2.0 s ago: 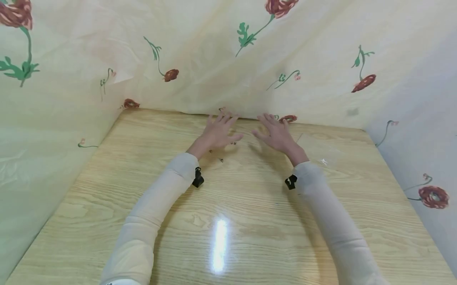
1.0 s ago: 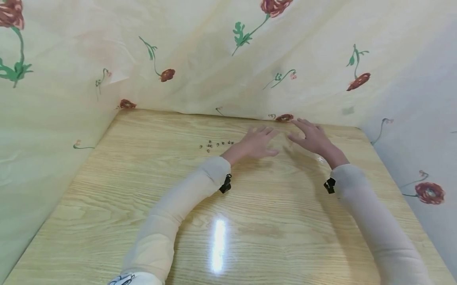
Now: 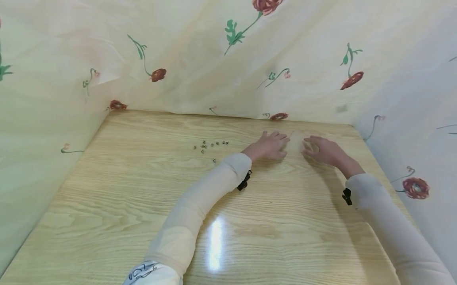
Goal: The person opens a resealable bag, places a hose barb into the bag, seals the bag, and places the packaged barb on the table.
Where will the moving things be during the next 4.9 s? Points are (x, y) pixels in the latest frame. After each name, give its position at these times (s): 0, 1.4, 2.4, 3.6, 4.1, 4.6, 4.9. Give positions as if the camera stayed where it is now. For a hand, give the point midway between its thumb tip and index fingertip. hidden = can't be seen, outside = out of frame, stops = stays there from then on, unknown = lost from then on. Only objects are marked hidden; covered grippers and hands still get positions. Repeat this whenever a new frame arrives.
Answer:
clear resealable plastic bag: (298, 147) (285, 151) (272, 153) (270, 152) stops
left hand: (296, 146) (281, 158) (270, 159) (263, 157) stops
right hand: (311, 146) (295, 153) (277, 155) (276, 165) stops

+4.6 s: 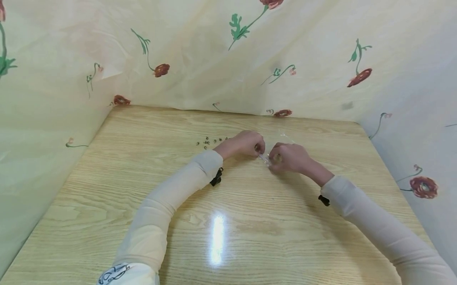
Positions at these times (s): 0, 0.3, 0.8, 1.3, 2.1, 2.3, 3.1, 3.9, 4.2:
clear resealable plastic bag: (272, 149) (271, 148) (270, 146) (270, 142) (269, 131) (268, 127) (252, 128) (245, 129) (245, 127)
left hand: (267, 154) (266, 155) (267, 153) (269, 149) (270, 125) (267, 122) (257, 119) (251, 120) (253, 122)
right hand: (278, 164) (278, 162) (278, 157) (282, 151) (285, 135) (284, 129) (261, 129) (252, 134) (253, 131)

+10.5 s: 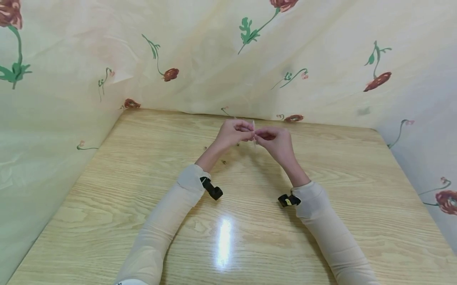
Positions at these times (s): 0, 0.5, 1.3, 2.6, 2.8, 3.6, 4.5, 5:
right hand: (262, 135) (262, 135) (262, 136) (265, 136) (264, 135) (266, 136) (268, 134) (274, 131)

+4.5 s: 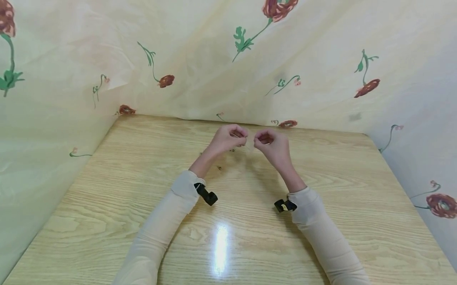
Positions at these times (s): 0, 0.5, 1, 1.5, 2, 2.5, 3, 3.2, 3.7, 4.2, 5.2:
clear resealable plastic bag: (251, 143) (251, 142) (249, 141) (249, 143) (250, 149) (251, 149) (251, 149) (251, 149) (250, 151) stops
left hand: (254, 138) (250, 137) (250, 134) (252, 135) (255, 139) (254, 140) (252, 139) (250, 138) (243, 130) (233, 132) (227, 154)
right hand: (263, 139) (269, 136) (266, 135) (259, 131) (250, 142) (250, 145) (252, 147) (252, 147) (251, 150) stops

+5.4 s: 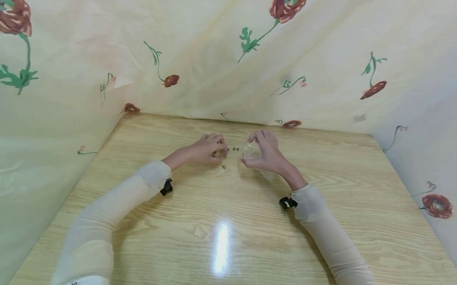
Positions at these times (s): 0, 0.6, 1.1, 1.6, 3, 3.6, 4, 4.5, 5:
small metal hose barb: (224, 167) (224, 167) (225, 167) (224, 167) (224, 163) (227, 145) (230, 141) (237, 139) (241, 145)
left hand: (230, 159) (230, 166) (231, 168) (231, 168) (230, 164) (233, 145) (237, 141) (243, 139) (248, 145)

